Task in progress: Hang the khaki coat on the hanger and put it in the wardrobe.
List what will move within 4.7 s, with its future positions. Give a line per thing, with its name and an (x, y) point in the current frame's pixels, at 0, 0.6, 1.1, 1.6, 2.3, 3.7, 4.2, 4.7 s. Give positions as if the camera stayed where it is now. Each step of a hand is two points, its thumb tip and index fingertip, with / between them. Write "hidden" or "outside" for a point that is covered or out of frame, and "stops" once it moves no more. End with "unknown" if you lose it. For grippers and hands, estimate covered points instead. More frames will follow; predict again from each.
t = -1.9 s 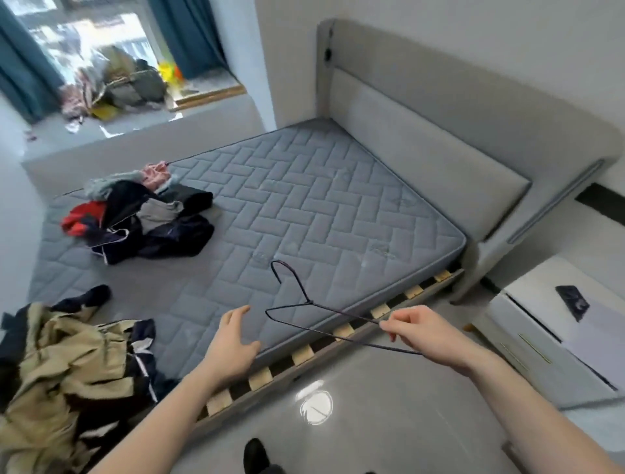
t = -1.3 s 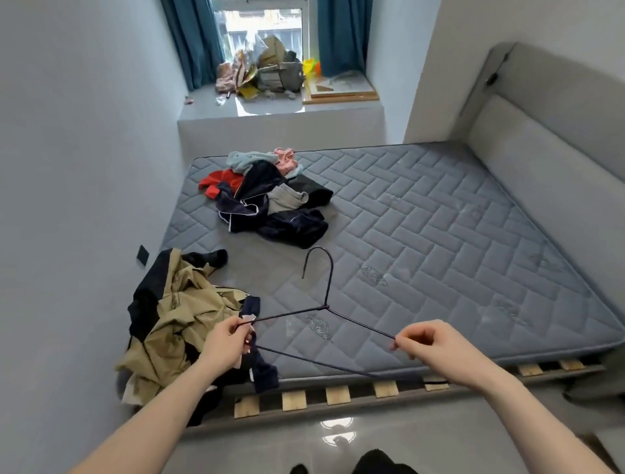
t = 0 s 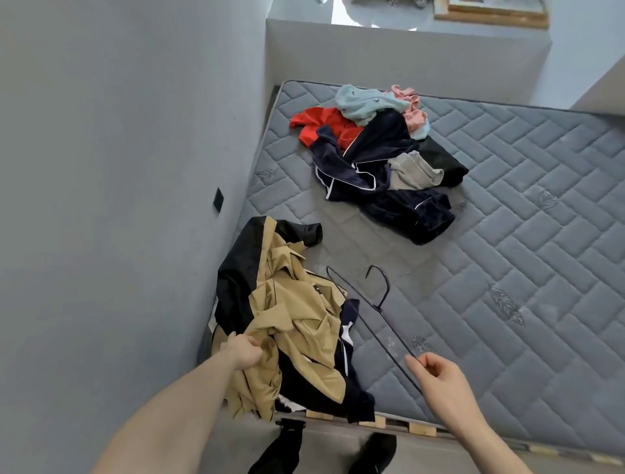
dark purple wire hanger: (373, 323) (357, 327) (404, 288) (491, 295) hidden hidden hidden outside
khaki and black coat: (283, 318) (275, 335) (286, 264) (367, 220) (459, 189) (411, 225) (461, 273) (432, 240)
left hand: (257, 352)/(256, 341) (240, 310)/(242, 314) (271, 127)/(295, 110) outside outside outside (433, 291)/(412, 263) outside
right hand: (406, 358)/(428, 382) (387, 373)/(410, 402) (396, 336)/(437, 362) (413, 308)/(458, 304) outside outside outside outside

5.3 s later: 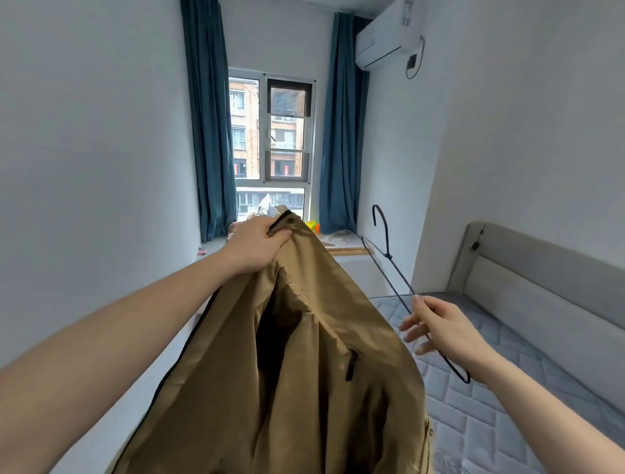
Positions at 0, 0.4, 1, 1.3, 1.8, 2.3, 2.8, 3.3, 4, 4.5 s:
dark purple wire hanger: (393, 275) (360, 296) (342, 333) (337, 340) (339, 328) (335, 329) (359, 333) (359, 338) (372, 301) (352, 285)
khaki and black coat: (303, 366) (264, 373) (248, 386) (262, 378) (259, 369) (297, 358) (299, 369) (300, 375) (299, 377) (283, 369)
left hand: (288, 227)/(281, 245) (257, 253)/(251, 265) (250, 258)/(244, 273) (259, 244)/(247, 262) (269, 238)/(258, 256) (303, 203)/(300, 225) (305, 323)/(296, 321) (313, 281)/(302, 278) (313, 244)/(306, 249) (288, 236)/(276, 245)
right hand: (410, 296)/(406, 319) (408, 313)/(400, 337) (395, 336)/(395, 369) (391, 343)/(394, 373) (392, 335)/(395, 367) (362, 346)/(389, 383) (381, 351)/(402, 394) (379, 354)/(395, 399) (341, 421)/(368, 403) (354, 393)/(346, 403)

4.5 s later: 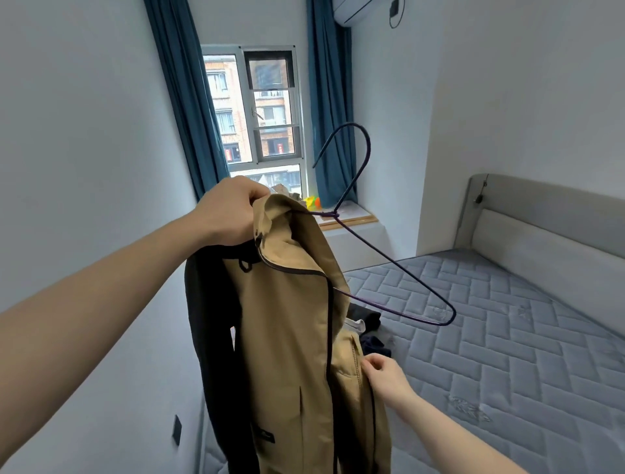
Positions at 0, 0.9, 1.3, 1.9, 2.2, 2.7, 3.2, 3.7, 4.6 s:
dark purple wire hanger: (344, 252) (335, 217) (324, 262) (324, 144) (331, 186) (346, 211) (464, 233) outside hidden
khaki and black coat: (288, 342) (300, 329) (344, 329) (330, 287) (326, 300) (348, 316) (462, 359) outside hidden
left hand: (271, 212)/(261, 223) (260, 199)/(247, 214) (260, 247)/(250, 246) (262, 201)/(251, 213) (269, 207)/(256, 220) (286, 221)/(274, 231) (423, 281)/(431, 255) outside unknown
right hand: (363, 356)/(356, 367) (370, 345)/(373, 351) (413, 244)/(428, 253) (340, 262)/(336, 239) (358, 259)/(369, 260) (401, 250)/(410, 263) (528, 294)/(561, 325) outside unknown

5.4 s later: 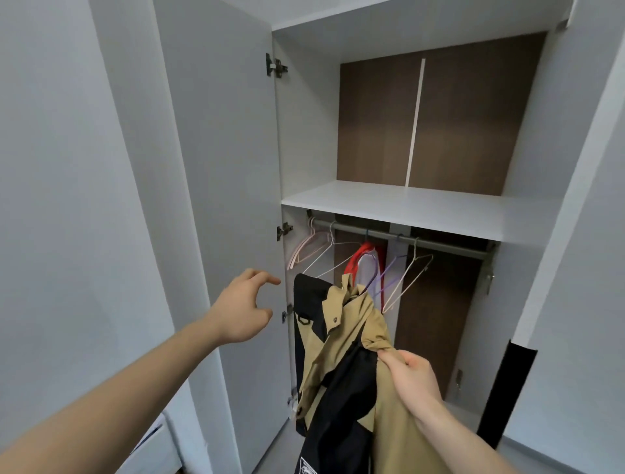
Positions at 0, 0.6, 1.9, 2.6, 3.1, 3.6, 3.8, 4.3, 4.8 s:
dark purple wire hanger: (361, 291) (408, 280) (449, 258) hidden hidden hidden hidden hidden hidden
khaki and black coat: (352, 386) (387, 367) (417, 344) (433, 333) (430, 334) (431, 326) stops
peach hanger: (408, 279) (408, 279) (408, 279) (408, 279) (408, 279) (408, 279) (408, 279) (410, 274) (410, 265)
left hand: (267, 309)/(280, 279) (319, 271)/(331, 254) (352, 229)/(363, 206) (361, 226)/(371, 204) stops
right hand: (383, 348)/(378, 363) (411, 344)/(406, 356) (437, 298)/(436, 308) (445, 283)/(448, 293) (441, 292)/(443, 301) (420, 293)/(430, 285) (396, 280)/(404, 274) (396, 290)/(393, 289) (403, 281)/(397, 278)

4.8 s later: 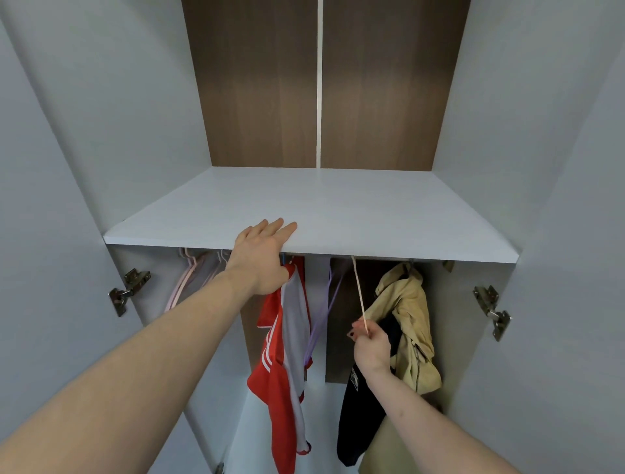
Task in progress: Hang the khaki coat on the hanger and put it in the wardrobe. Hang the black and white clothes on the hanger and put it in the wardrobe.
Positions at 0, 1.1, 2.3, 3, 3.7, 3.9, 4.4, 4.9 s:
peach hanger: (359, 293) outside hidden hidden hidden hidden hidden hidden
left hand: (283, 266)/(293, 219) outside unknown
right hand: (361, 327)/(352, 324) outside unknown

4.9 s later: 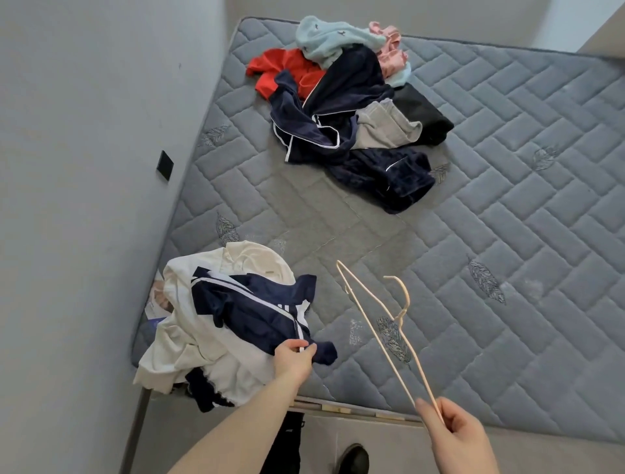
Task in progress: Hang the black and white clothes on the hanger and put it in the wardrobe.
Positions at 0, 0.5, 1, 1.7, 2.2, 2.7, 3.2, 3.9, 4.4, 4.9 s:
peach hanger: (389, 332) (412, 402) outside hidden outside outside outside hidden hidden hidden
black and white track jacket: (259, 323) (267, 451) outside outside outside outside outside hidden hidden outside
left hand: (316, 351)/(308, 347) outside outside outside outside unknown
right hand: (412, 406)/(441, 436) outside outside unknown

